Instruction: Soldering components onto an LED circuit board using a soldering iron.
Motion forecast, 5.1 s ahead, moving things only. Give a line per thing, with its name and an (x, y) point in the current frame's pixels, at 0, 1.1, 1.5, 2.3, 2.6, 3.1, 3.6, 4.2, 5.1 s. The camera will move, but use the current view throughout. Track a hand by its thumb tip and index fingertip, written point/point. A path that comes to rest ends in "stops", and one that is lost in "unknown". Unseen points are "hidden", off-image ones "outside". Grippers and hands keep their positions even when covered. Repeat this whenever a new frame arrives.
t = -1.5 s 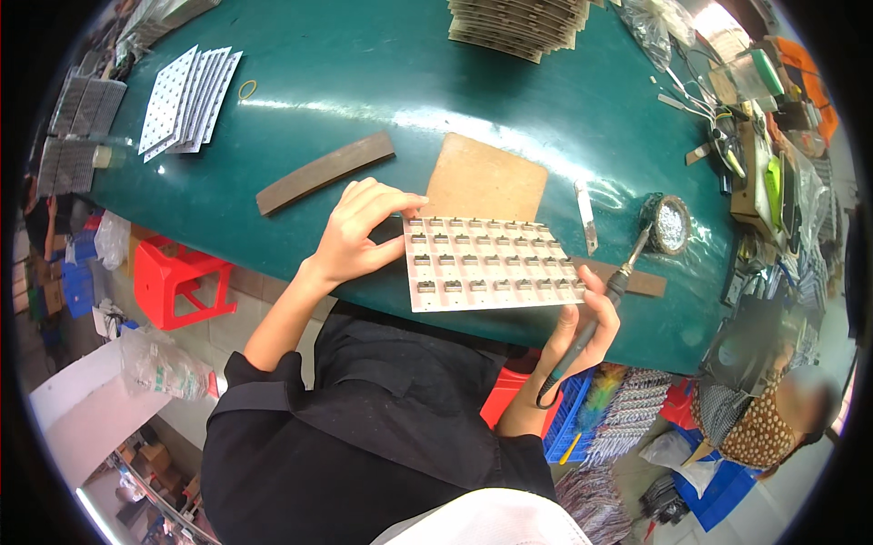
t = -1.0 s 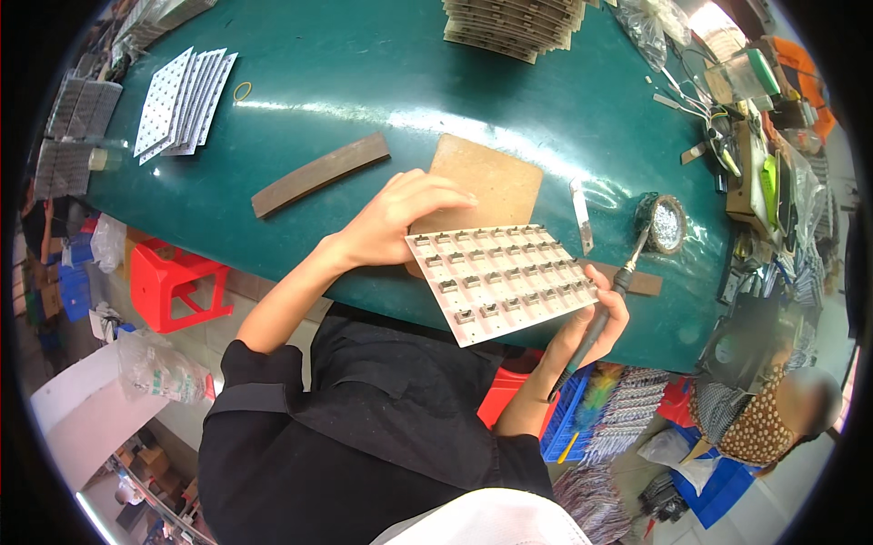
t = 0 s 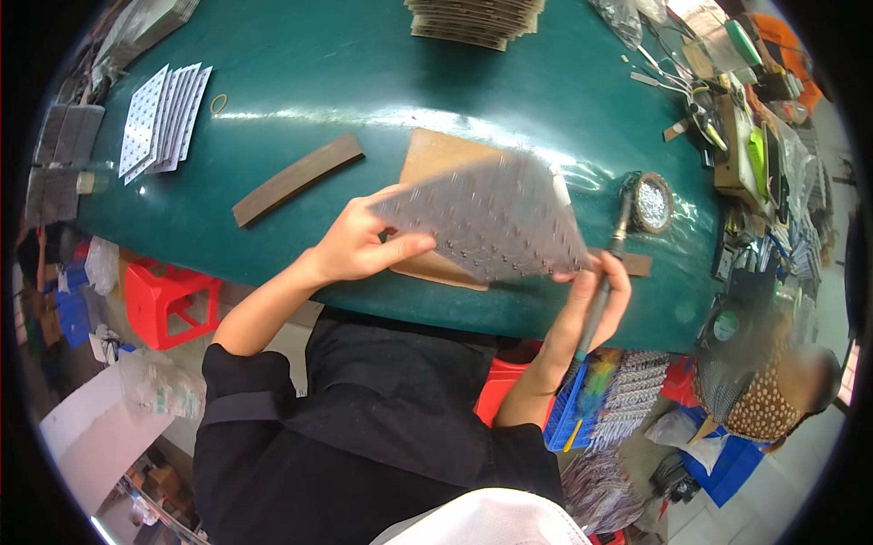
white LED circuit board panel: (488, 218) (473, 176) (475, 176) (477, 187) (481, 216) (450, 210) stops
dark-handled soldering iron: (612, 262) (467, 318) (466, 318) (626, 299) (571, 262) (552, 254) (465, 222) (462, 219) (459, 233)
thin silver solder wire: hidden hidden hidden hidden hidden hidden (399, 150) (404, 157) (410, 167)
left hand: (430, 244)/(438, 227) (420, 211)/(439, 209) (423, 211)/(438, 210) (424, 217)/(435, 209) (428, 207)/(431, 192) (358, 135)/(371, 127) (392, 150)/(387, 144) unknown
right hand: (588, 273)/(602, 259) (461, 340)/(448, 326) (454, 348)/(443, 329) (599, 317)/(617, 284) (527, 275)/(555, 271) (517, 268)/(524, 247) (439, 251)/(441, 223) (455, 231)/(453, 198) (454, 246)/(451, 212)

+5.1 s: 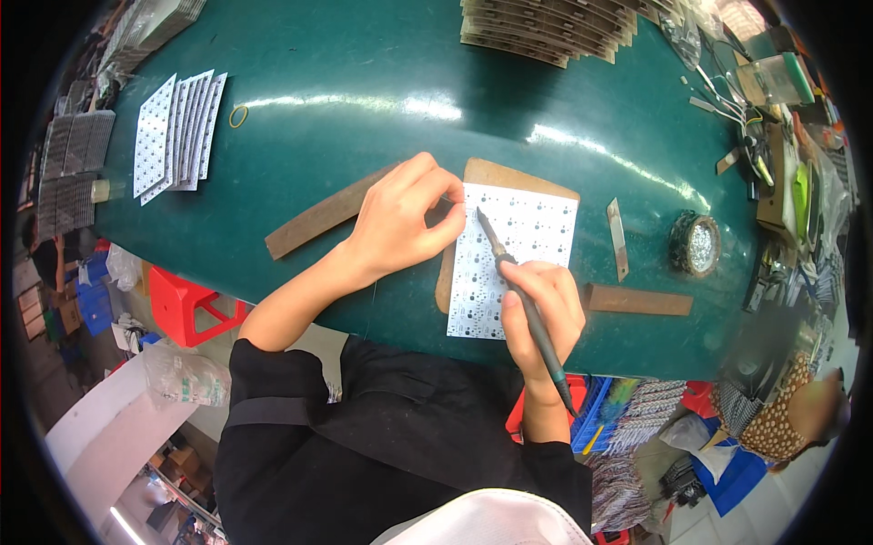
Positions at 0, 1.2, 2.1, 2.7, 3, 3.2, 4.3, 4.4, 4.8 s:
dark-handled soldering iron: (517, 285) (515, 277) (549, 323) (509, 307) (508, 306) (507, 305) (512, 324) stops
thin silver solder wire: (464, 203) (464, 200) (452, 235) (454, 230) (455, 231) (456, 231) (453, 243) (449, 251) (458, 254)
left hand: (456, 207)/(451, 199) (460, 204)/(455, 196) (450, 239)/(446, 233) (451, 234)/(448, 228) (452, 233)/(449, 227) (453, 234)/(449, 230) (449, 250)/(445, 241) (450, 257)/(445, 250) (454, 260)/(451, 251)
right hand: (510, 295)/(510, 263) (506, 290)/(510, 261) (539, 331)/(554, 316) (500, 305)/(514, 287) (499, 304)/(513, 287) (499, 304)/(512, 287) (504, 325)/(517, 309) (505, 331)/(516, 314) (498, 326)/(509, 310)

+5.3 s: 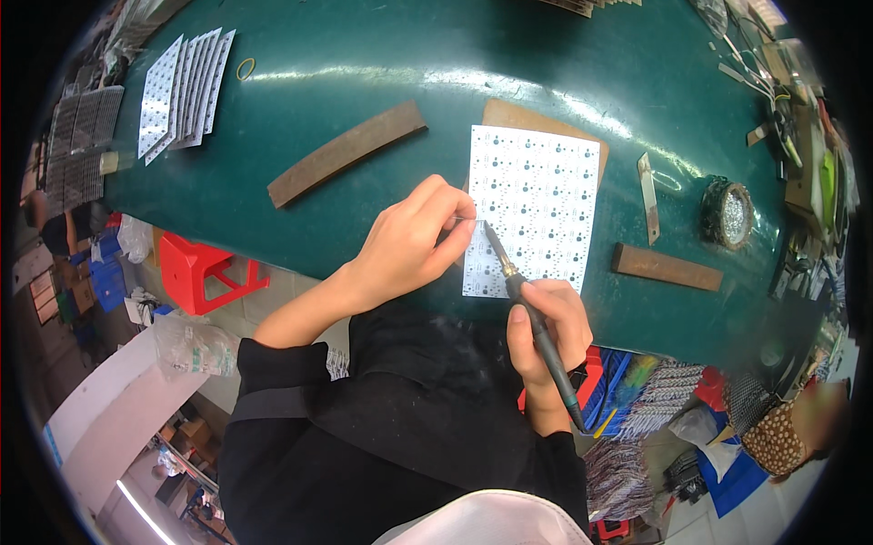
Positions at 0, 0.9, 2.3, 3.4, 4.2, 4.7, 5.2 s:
dark-handled soldering iron: (525, 301) (644, 306) (549, 279) (534, 307) (527, 329) (525, 345) (517, 350)
thin silver solder wire: (472, 219) hidden hidden (475, 231) (474, 251) (470, 263) (476, 276)
left hand: (468, 226)/(466, 215) (479, 293)/(486, 241) (486, 289)/(480, 282) (466, 230)/(464, 227) (464, 252)/(464, 248) (464, 266)/(462, 261) (469, 276)/(470, 271)
right hand: (517, 305)/(529, 286) (638, 290)/(654, 274) (512, 285)/(526, 283) (529, 307)/(545, 302) (521, 327)/(537, 323) (522, 348)/(535, 345) (513, 346)/(528, 346)

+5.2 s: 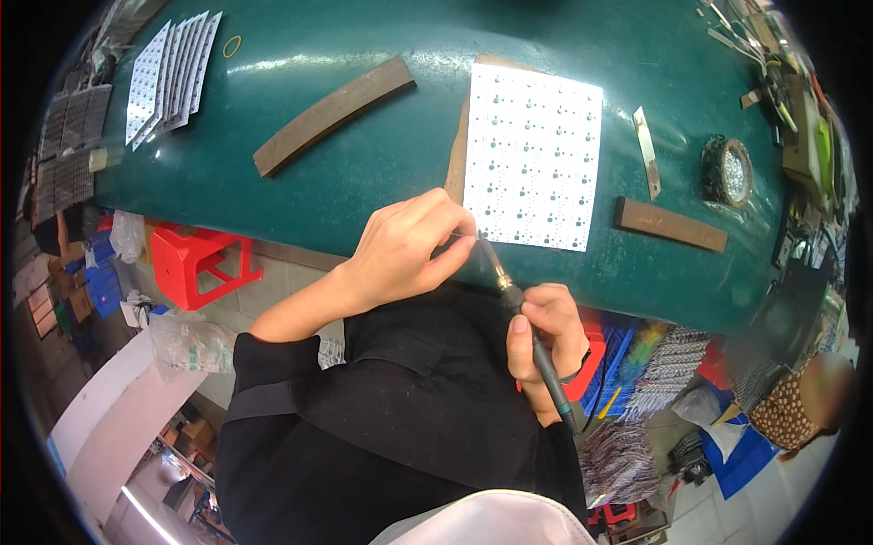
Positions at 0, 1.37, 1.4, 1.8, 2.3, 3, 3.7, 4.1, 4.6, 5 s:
dark-handled soldering iron: (520, 312) (579, 157) (578, 157) (577, 167) (574, 182) (571, 206) (686, 239) (575, 187) (577, 220) (568, 226)
thin silver solder wire: (472, 236) (510, 76) (510, 76) (512, 93) (513, 106) (512, 126) (501, 103) (506, 106) (501, 132) (506, 144)
left hand: (465, 237)/(466, 231) (503, 83)/(496, 77) (505, 83)/(497, 77) (507, 96)/(502, 87) (505, 111)/(504, 101) (504, 134)/(504, 122) (499, 111)/(495, 100) (499, 114)/(495, 103) (497, 142)/(491, 130) (496, 152)/(494, 142)
right hand: (516, 308)/(532, 307) (570, 158)/(584, 141) (570, 158)/(584, 141) (568, 171)/(583, 154) (565, 184)/(579, 169) (561, 208)/(577, 192) (679, 239)/(698, 231) (565, 188)/(580, 170) (569, 222)/(584, 205) (565, 230)/(574, 212)

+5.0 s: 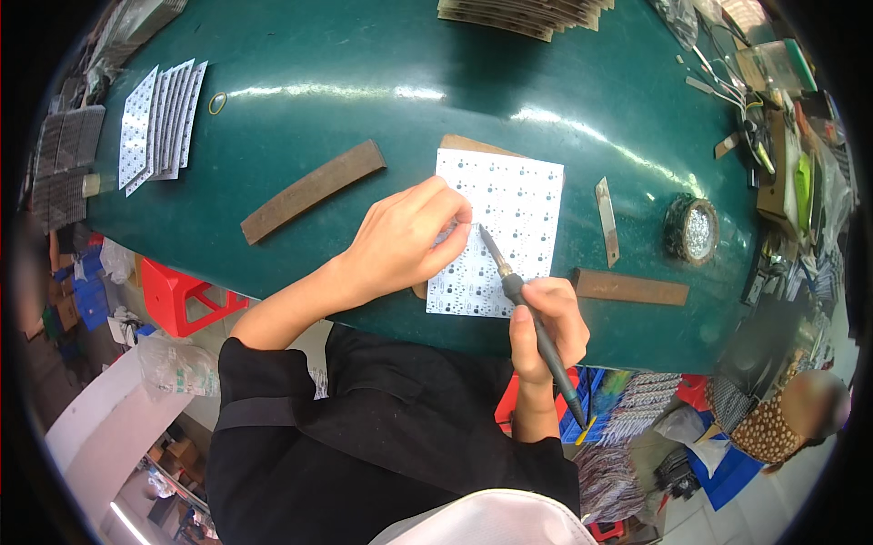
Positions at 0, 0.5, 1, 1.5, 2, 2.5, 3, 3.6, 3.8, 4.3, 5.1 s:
dark-handled soldering iron: (522, 301) (521, 302) (519, 323) (514, 333) (509, 341) (508, 354) (660, 333) (511, 341) (511, 340) (509, 369) (510, 373)
thin silver solder wire: (469, 223) (472, 224) (468, 244) (468, 252) (469, 268) (466, 282) (454, 270) (462, 262) (466, 265) (458, 302) (460, 301)
left hand: (460, 230)/(458, 222) (465, 232)/(461, 222) (459, 251)/(457, 240) (460, 258)/(459, 249) (460, 273)/(460, 266) (458, 285)/(459, 279) (446, 274)/(447, 267) (456, 267)/(454, 259) (458, 268)/(457, 261) (448, 304)/(447, 300) (452, 304)/(451, 297)
right hand: (519, 305)/(529, 288) (515, 303)/(527, 290) (512, 324)/(524, 315) (509, 333)/(522, 322) (504, 344)/(517, 335) (504, 356)/(515, 347) (660, 319)/(678, 310) (504, 336)/(519, 329) (503, 337)/(518, 330) (504, 365)/(518, 362) (506, 368)/(520, 365)

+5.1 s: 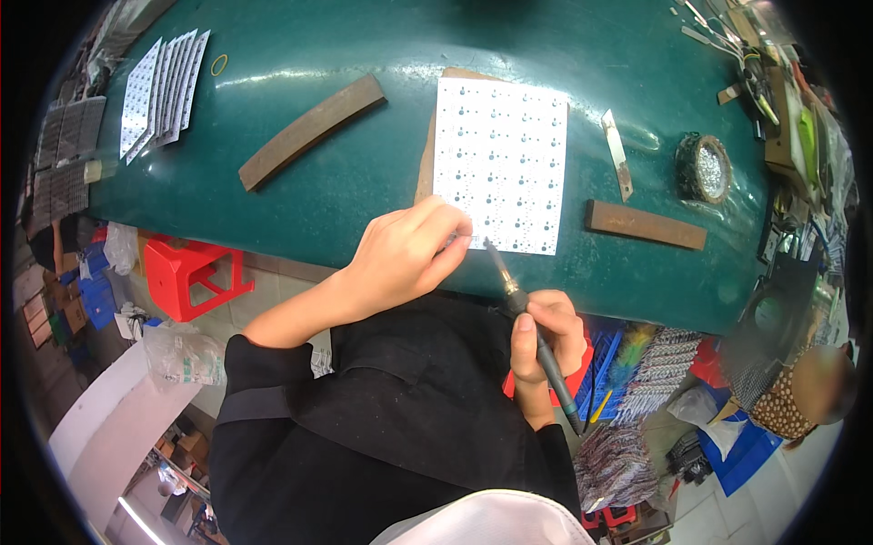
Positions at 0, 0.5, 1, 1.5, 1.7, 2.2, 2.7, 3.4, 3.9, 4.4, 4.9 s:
dark-handled soldering iron: (527, 315) (686, 261) (541, 303) (686, 252) (671, 263) (619, 394) (700, 359) (757, 323) (462, 376) (630, 207) (584, 185)
thin silver solder wire: (469, 237) (446, 220) (470, 231) (446, 229) (477, 265) (388, 305) (395, 277) (612, 282) (241, 353) (443, 138) (497, 88)
left hand: (460, 242)/(459, 232) (441, 229)/(438, 223) (462, 235)/(462, 229) (446, 237)/(441, 229) (465, 272)/(458, 268) (379, 290)/(375, 286) (362, 226)/(361, 222) unknown
right hand: (522, 310)/(538, 305) (683, 239)/(693, 236) (544, 301)/(555, 295) (684, 230)/(700, 220) (660, 256)/(660, 235) (556, 387)/(606, 401) (789, 438)/(797, 456) (715, 313)/(751, 317) (402, 358)/(420, 403) (583, 224)/(600, 215) (566, 197)/(574, 166)

